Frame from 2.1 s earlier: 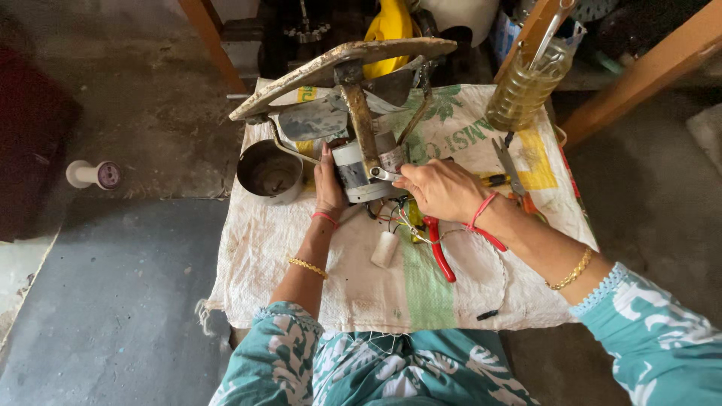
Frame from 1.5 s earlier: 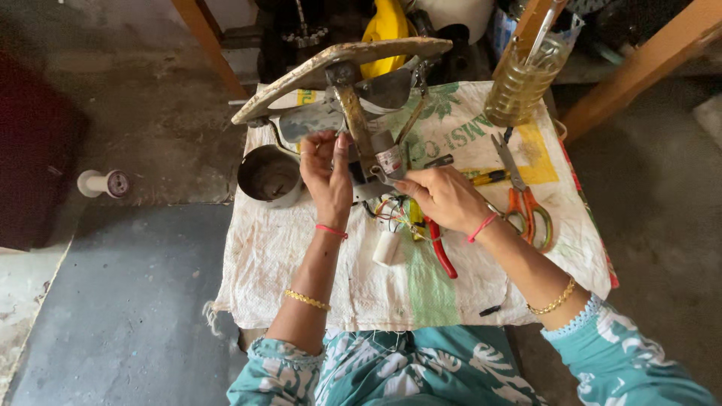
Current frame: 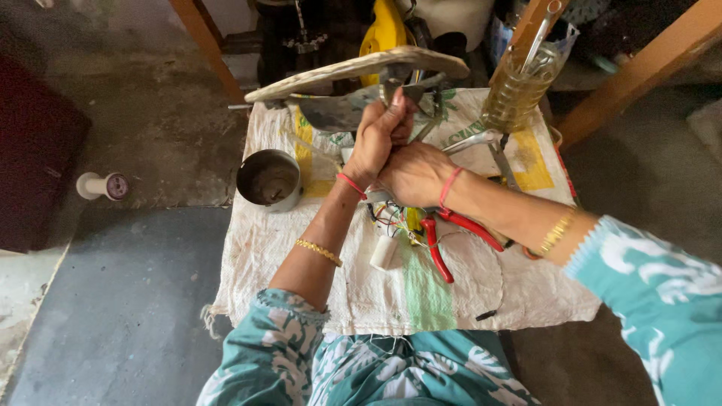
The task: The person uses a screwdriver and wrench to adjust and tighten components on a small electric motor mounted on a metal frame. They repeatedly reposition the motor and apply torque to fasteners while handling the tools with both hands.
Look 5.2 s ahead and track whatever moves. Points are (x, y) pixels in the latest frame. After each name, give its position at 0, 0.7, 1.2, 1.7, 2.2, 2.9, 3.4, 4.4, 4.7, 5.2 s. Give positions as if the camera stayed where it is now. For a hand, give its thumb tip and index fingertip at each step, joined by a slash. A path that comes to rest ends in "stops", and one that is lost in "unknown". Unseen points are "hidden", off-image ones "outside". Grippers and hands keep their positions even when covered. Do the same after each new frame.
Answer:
electric fan motor with blades and metal frame: (378, 118) (362, 116) (367, 115) (362, 116) (363, 114) (366, 114) (364, 115) (366, 113) (363, 113) (369, 113)
silver ring wrench: (434, 153) (437, 192) (433, 201) (435, 203) (438, 185) (441, 122) (456, 187) (419, 224) (435, 205) (436, 208)
left hand: (393, 96)/(405, 115) (361, 90)/(363, 117) (366, 91)/(365, 118) (364, 91)/(362, 118) (369, 91)/(367, 112) (374, 90)/(368, 114) (369, 91)/(366, 114) (379, 93)/(378, 112) (371, 92)/(369, 119) (380, 87)/(376, 114)
right hand: (396, 189)/(399, 189) (390, 174)/(407, 186) (395, 184)/(401, 191) (391, 185)/(400, 192) (399, 185)/(399, 184) (426, 159)/(433, 156) (414, 167)/(427, 175) (389, 204)/(397, 215) (393, 173)/(408, 190) (401, 191)/(409, 190)

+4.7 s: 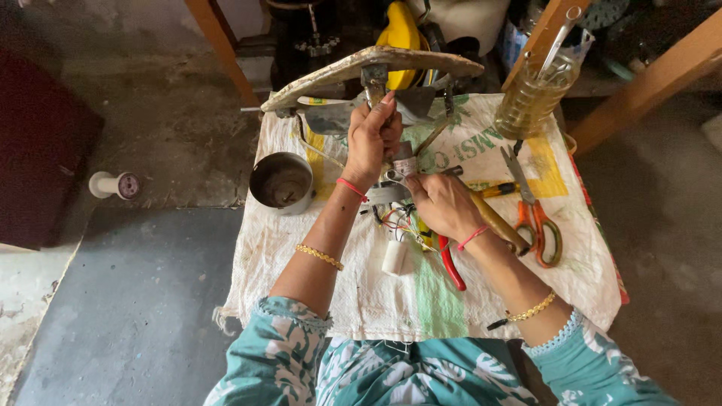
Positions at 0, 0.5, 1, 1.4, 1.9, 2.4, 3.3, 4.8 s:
silver ring wrench: (448, 212) (449, 215) (456, 209) (454, 190) (452, 144) (446, 213) (447, 122) (443, 219)
right hand: (406, 180)/(420, 197) (414, 198)/(421, 196) (417, 196)/(422, 196) (411, 185)/(423, 188) (406, 166)/(414, 162) (401, 182)/(414, 196) (413, 160)/(424, 155) (405, 195)/(414, 197)

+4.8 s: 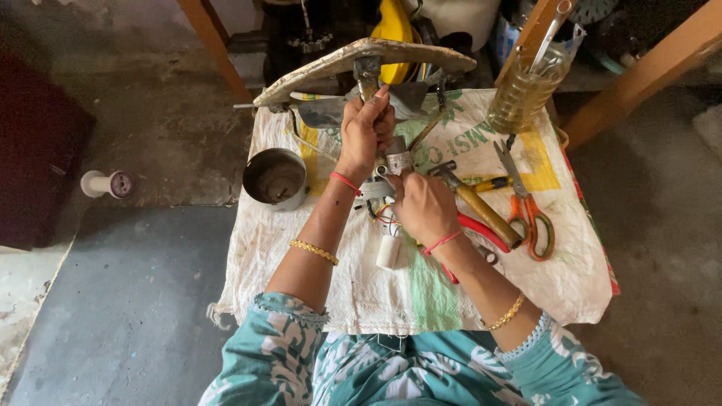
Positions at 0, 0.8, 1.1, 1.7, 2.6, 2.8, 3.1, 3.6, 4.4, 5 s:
electric fan motor with blades and metal frame: (371, 115) (374, 112) (376, 116) (388, 112) stops
silver ring wrench: (435, 214) (450, 177) (444, 122) (452, 207) (454, 173) (459, 131) (461, 197) (444, 211) (451, 204) (460, 141)
left hand: (381, 93)/(377, 118) (386, 92)/(383, 113) (387, 93)/(385, 114) (383, 111)/(402, 127) stops
right hand: (398, 191)/(407, 194) (399, 173)/(412, 175) (403, 163)/(411, 160) (406, 175)/(420, 184) (404, 169)/(414, 173) (409, 163)/(424, 160) (416, 166)/(426, 178) (403, 170)/(413, 182) (410, 179)/(414, 184) (415, 170)/(425, 168)

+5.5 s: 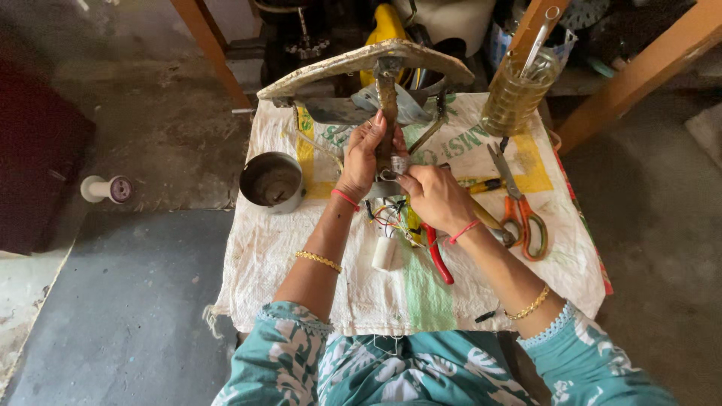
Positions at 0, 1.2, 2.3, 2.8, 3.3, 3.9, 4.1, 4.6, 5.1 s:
silver ring wrench: (446, 206) (445, 124) (445, 199) (450, 158) (446, 155) (445, 133) (446, 157) (435, 212) (444, 140)
left hand: (379, 115)/(395, 134) (381, 148)/(376, 138) (382, 147)/(376, 150) (374, 148)/(367, 152) (378, 147)/(373, 147) (379, 149)/(372, 154) stops
right hand: (402, 176)/(407, 184) (398, 165)/(405, 165) (399, 170)/(402, 174) (391, 170)/(402, 171) (392, 167)/(402, 167) (405, 166)/(396, 163) (396, 162)/(393, 155) (388, 173)/(395, 174) (394, 170)/(399, 168)

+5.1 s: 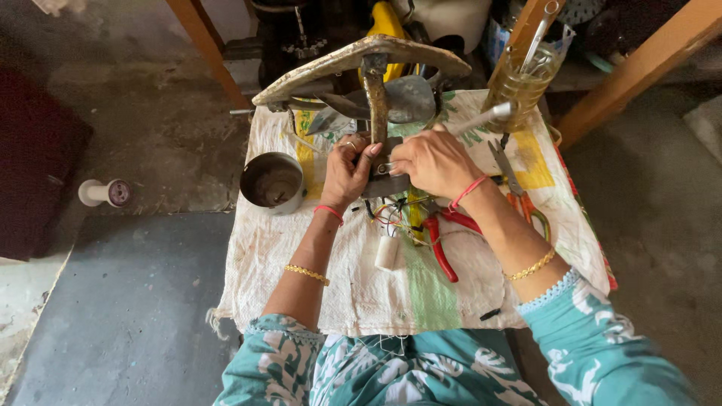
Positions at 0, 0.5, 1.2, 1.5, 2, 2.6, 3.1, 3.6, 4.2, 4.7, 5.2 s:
silver ring wrench: (444, 138) (448, 127) (441, 203) (436, 213) (441, 200) (449, 130) (446, 201) (443, 201) (440, 116) (452, 164) (439, 204)
right hand: (394, 169)/(399, 167) (400, 163)/(400, 167) (391, 172)/(397, 173) (389, 174)/(394, 188) (389, 168)/(400, 172) (395, 168)/(400, 168) (396, 169)/(400, 169) (389, 168)/(398, 176) (393, 167)/(396, 168) (397, 162)/(398, 161) (391, 170)/(398, 173)

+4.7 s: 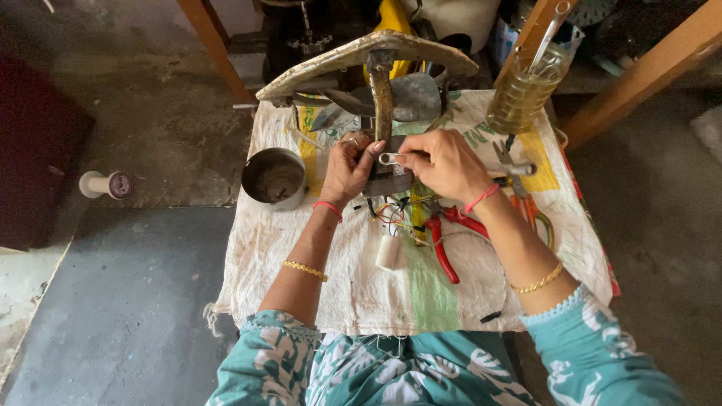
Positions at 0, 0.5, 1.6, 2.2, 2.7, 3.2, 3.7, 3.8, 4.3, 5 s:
electric fan motor with blades and metal frame: (382, 109) (382, 110) (380, 114) (383, 114) (372, 113) (369, 117) (374, 114) (374, 115) (370, 113) (359, 117)
silver ring wrench: (457, 165) (443, 205) (472, 146) (445, 206) (430, 110) (446, 189) (438, 211) (439, 209) (437, 115) (509, 195)
left hand: (381, 146)/(373, 150) (382, 144)/(375, 148) (377, 149)/(371, 151) (383, 148)/(376, 151) (372, 147)/(365, 153) (373, 149)/(358, 159) (377, 148)/(365, 155) (378, 147)/(365, 156) (372, 149)/(363, 155) (366, 150)/(359, 142)
right hand: (401, 161)/(403, 160) (395, 169)/(402, 172) (411, 147)/(413, 145) (392, 171)/(404, 178) (390, 163)/(388, 157) (395, 168)/(396, 167) (389, 175)/(399, 181) (389, 172)/(400, 177) (390, 158)/(387, 162) (462, 160)/(465, 159)

